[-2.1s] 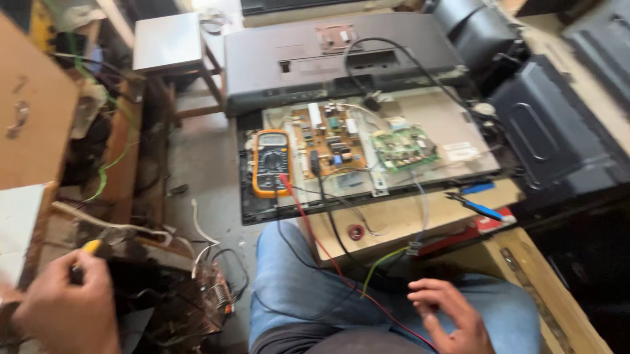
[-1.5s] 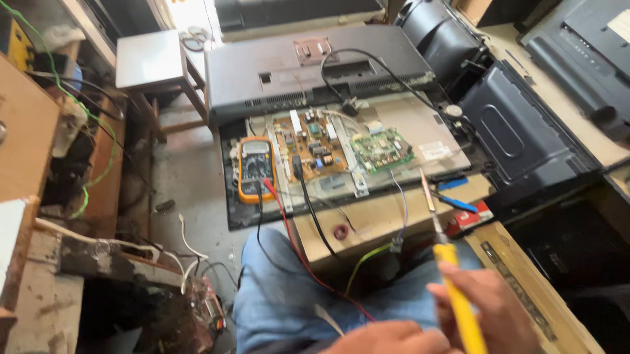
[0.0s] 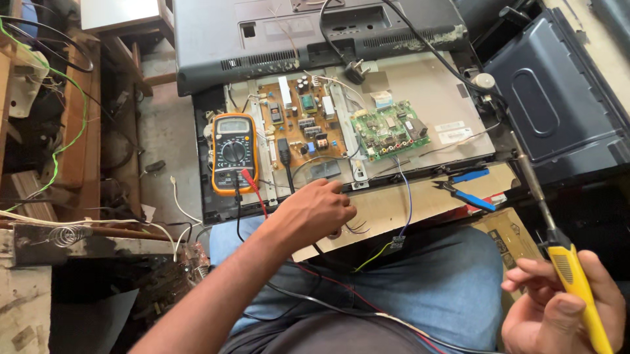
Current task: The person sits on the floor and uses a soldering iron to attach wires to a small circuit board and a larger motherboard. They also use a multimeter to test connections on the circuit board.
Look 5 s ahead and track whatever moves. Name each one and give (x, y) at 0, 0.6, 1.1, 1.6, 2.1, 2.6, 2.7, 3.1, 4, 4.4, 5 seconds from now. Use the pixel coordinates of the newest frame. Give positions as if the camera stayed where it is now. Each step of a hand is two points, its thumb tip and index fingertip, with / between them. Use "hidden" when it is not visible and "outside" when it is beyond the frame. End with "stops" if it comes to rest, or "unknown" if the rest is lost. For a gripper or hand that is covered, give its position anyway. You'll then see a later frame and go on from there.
yellow soldering iron: (563, 258) (482, 177) (443, 194) (418, 192) (425, 188) (437, 187) (434, 189) (427, 190) (424, 190) (423, 191) (497, 222)
pair of thin gray and brown wires: (354, 227) (303, 171) (324, 190) (324, 194) (324, 190) (324, 191) (324, 191) (326, 188) (329, 190) (329, 190) (344, 231)
left hand: (340, 224)/(340, 217) (311, 188)/(314, 179) (311, 207)/(319, 190) (314, 216)/(320, 196) (317, 211)/(319, 195) (315, 207)/(318, 192) (314, 207)/(315, 191) (317, 207)/(318, 190) (320, 208)/(323, 191) (318, 207)/(322, 191) (335, 246)/(337, 233)
right hand: (567, 311)/(578, 268) (540, 195)/(544, 168) (493, 189)/(496, 172) (462, 180)/(468, 166) (456, 177)/(463, 166) (462, 178)/(467, 169) (461, 179)/(467, 170) (457, 179)/(463, 171) (453, 178)/(458, 172) (454, 178)/(459, 173) (528, 233)/(520, 226)

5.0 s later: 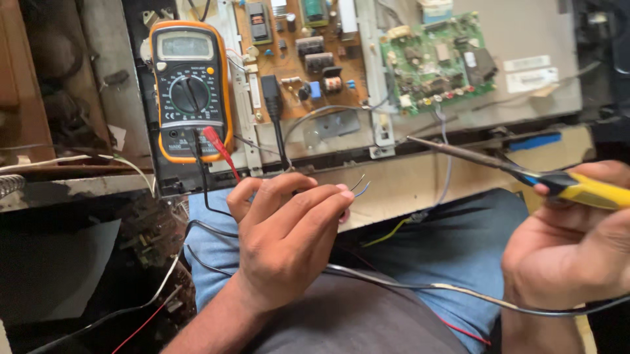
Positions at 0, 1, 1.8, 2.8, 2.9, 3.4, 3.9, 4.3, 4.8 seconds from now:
yellow soldering iron: (573, 188) (495, 252) (490, 245) outside outside outside outside outside (445, 348)
pair of thin gray and brown wires: (356, 189) (360, 225) (339, 251) (297, 243) (298, 245) (299, 244) (300, 243) (300, 242) (305, 260)
left hand: (341, 207)/(346, 193) (342, 243)/(357, 227) (333, 250)/(327, 258) (295, 260)/(292, 252) (297, 260)/(294, 252) (298, 259)/(295, 251) (298, 258)/(295, 250) (298, 259)/(296, 249) (296, 266)/(290, 263)
right hand: (622, 216)/(606, 197) (545, 275)/(546, 257) (537, 268)/(540, 253) outside outside outside outside outside outside

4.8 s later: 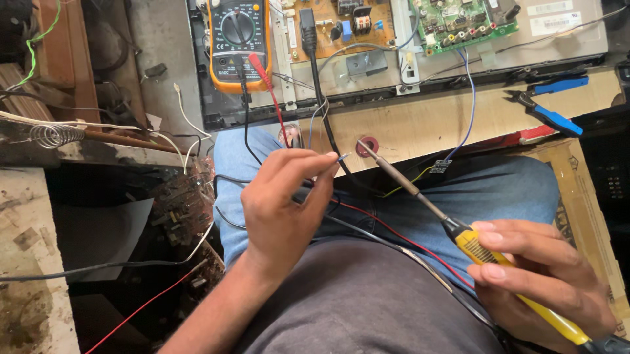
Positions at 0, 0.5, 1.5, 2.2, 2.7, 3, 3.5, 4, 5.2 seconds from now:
yellow soldering iron: (469, 242) (484, 241) (456, 243) (545, 224) (540, 188) (538, 172) (528, 156) (506, 101) (512, 91)
pair of thin gray and brown wires: (340, 157) (330, 151) (337, 157) (341, 158) (363, 144) (379, 141) (380, 144) (352, 102) (368, 95)
small circuit board with wires: (440, 166) (440, 166) (440, 166) (440, 166) (440, 166) (440, 166) (451, 183) (447, 131) (452, 118)
left hand: (331, 167)/(327, 157) (324, 163)/(320, 154) (332, 167)/(327, 156) (333, 170)/(329, 160) (357, 162)/(356, 145) (382, 161)/(383, 146) (378, 163)/(378, 150) (383, 135)/(383, 126) (414, 139)/(421, 133)
right hand: (465, 270)/(492, 263) (481, 267)/(510, 262) (452, 275)/(478, 263) (502, 236)/(552, 238) (571, 192)/outside (452, 181)/(510, 181) (450, 179)/(499, 174) (455, 142)/(489, 137) (449, 145)/(499, 124)

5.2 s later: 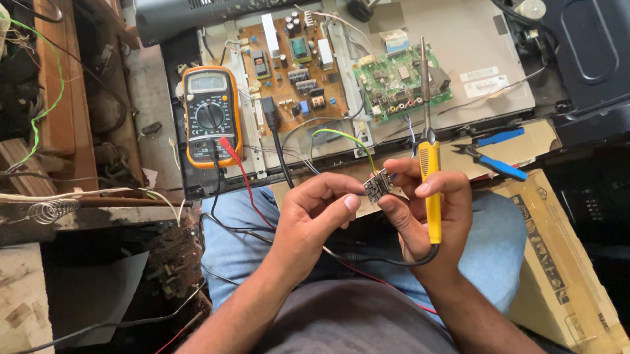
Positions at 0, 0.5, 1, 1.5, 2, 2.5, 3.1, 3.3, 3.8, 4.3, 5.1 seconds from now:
yellow soldering iron: (429, 156) (424, 158) (415, 160) (415, 163) (408, 166) (408, 165) (402, 171) (399, 172) (396, 177) (400, 179) (407, 180)
pair of thin gray and brown wires: (309, 165) (308, 167) (303, 167) (305, 169) (305, 171) (306, 165) (305, 172) (304, 173) (296, 174) (297, 171) (302, 169)
small circuit board with wires: (378, 186) (373, 188) (370, 193) (373, 195) (376, 194) (372, 189) (371, 199) (369, 199) (365, 206) stops
left hand: (353, 201)/(361, 193) (351, 200)/(359, 194) (355, 203)/(355, 195) (355, 203)/(361, 196) (363, 209)/(364, 198) (356, 204)/(361, 185) (357, 212)/(361, 202) (358, 213)/(361, 203) (358, 219)/(358, 208) (351, 222)/(348, 196) (358, 215)/(355, 203)
right hand: (384, 205)/(422, 187) (381, 207)/(416, 188) (379, 206)/(408, 189) (381, 210)/(407, 192) (386, 209)/(398, 195) (379, 213)/(400, 190) (375, 219)/(395, 192) (376, 219)/(396, 193) (374, 224)/(394, 198) (370, 224)/(388, 205) (373, 218)/(389, 206)

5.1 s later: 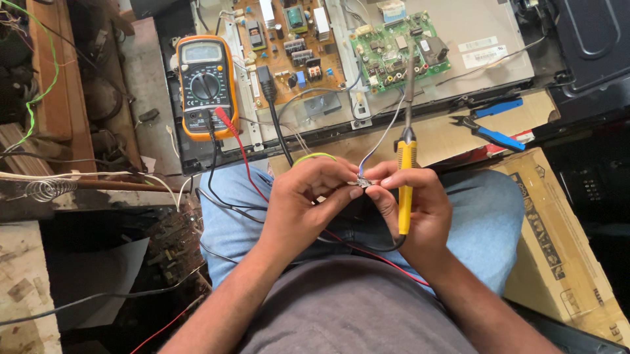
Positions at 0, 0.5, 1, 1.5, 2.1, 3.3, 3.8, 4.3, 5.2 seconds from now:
yellow soldering iron: (407, 153) (421, 153) (428, 131) (403, 122) (391, 136) (391, 149) (380, 154) (380, 157) (389, 145)
pair of thin gray and brown wires: (301, 144) (302, 142) (311, 123) (319, 105) (296, 124) (293, 128) (296, 132) stops
small circuit board with wires: (361, 183) (367, 180) (384, 162) (378, 161) (353, 172) (350, 184) (346, 186) (343, 185) (339, 161)
left hand: (357, 190)/(354, 177) (368, 187)/(361, 174) (379, 164)/(373, 152) (362, 168)/(361, 153) (349, 177)/(344, 167) (341, 183)/(341, 174) (343, 191)/(334, 184) (334, 190)/(329, 183) (303, 185)/(310, 181)
right hand: (372, 193)/(388, 180) (383, 189)/(400, 181) (389, 176)/(410, 163) (383, 183)/(398, 157) (366, 185)/(377, 175) (366, 188)/(370, 183) (365, 196)/(365, 193) (360, 191)/(365, 190) (351, 182)/(362, 174)

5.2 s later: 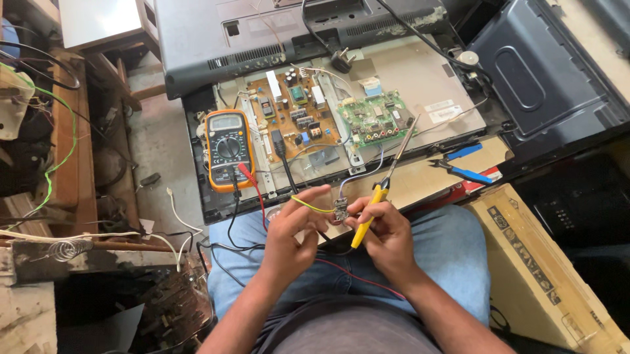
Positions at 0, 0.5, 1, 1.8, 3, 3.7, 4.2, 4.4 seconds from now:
yellow soldering iron: (380, 193) (390, 193) (384, 194) (457, 206) (435, 235) stops
pair of thin gray and brown wires: (308, 184) (328, 184) (321, 189) (329, 203) stops
small circuit board with wires: (341, 208) (350, 206) (342, 208) (350, 226) stops
dark red solder spool: hidden hidden (299, 234) (309, 263) hidden hidden hidden hidden
left hand: (313, 230)/(320, 226) (335, 236)/(339, 215) (309, 242)/(305, 225) (323, 256)/(331, 247) (338, 249)/(341, 241) stops
right hand: (351, 225)/(361, 218) (359, 221)/(370, 216) (352, 222)/(363, 214) (470, 253)/(471, 202) (462, 238)/(478, 224) stops

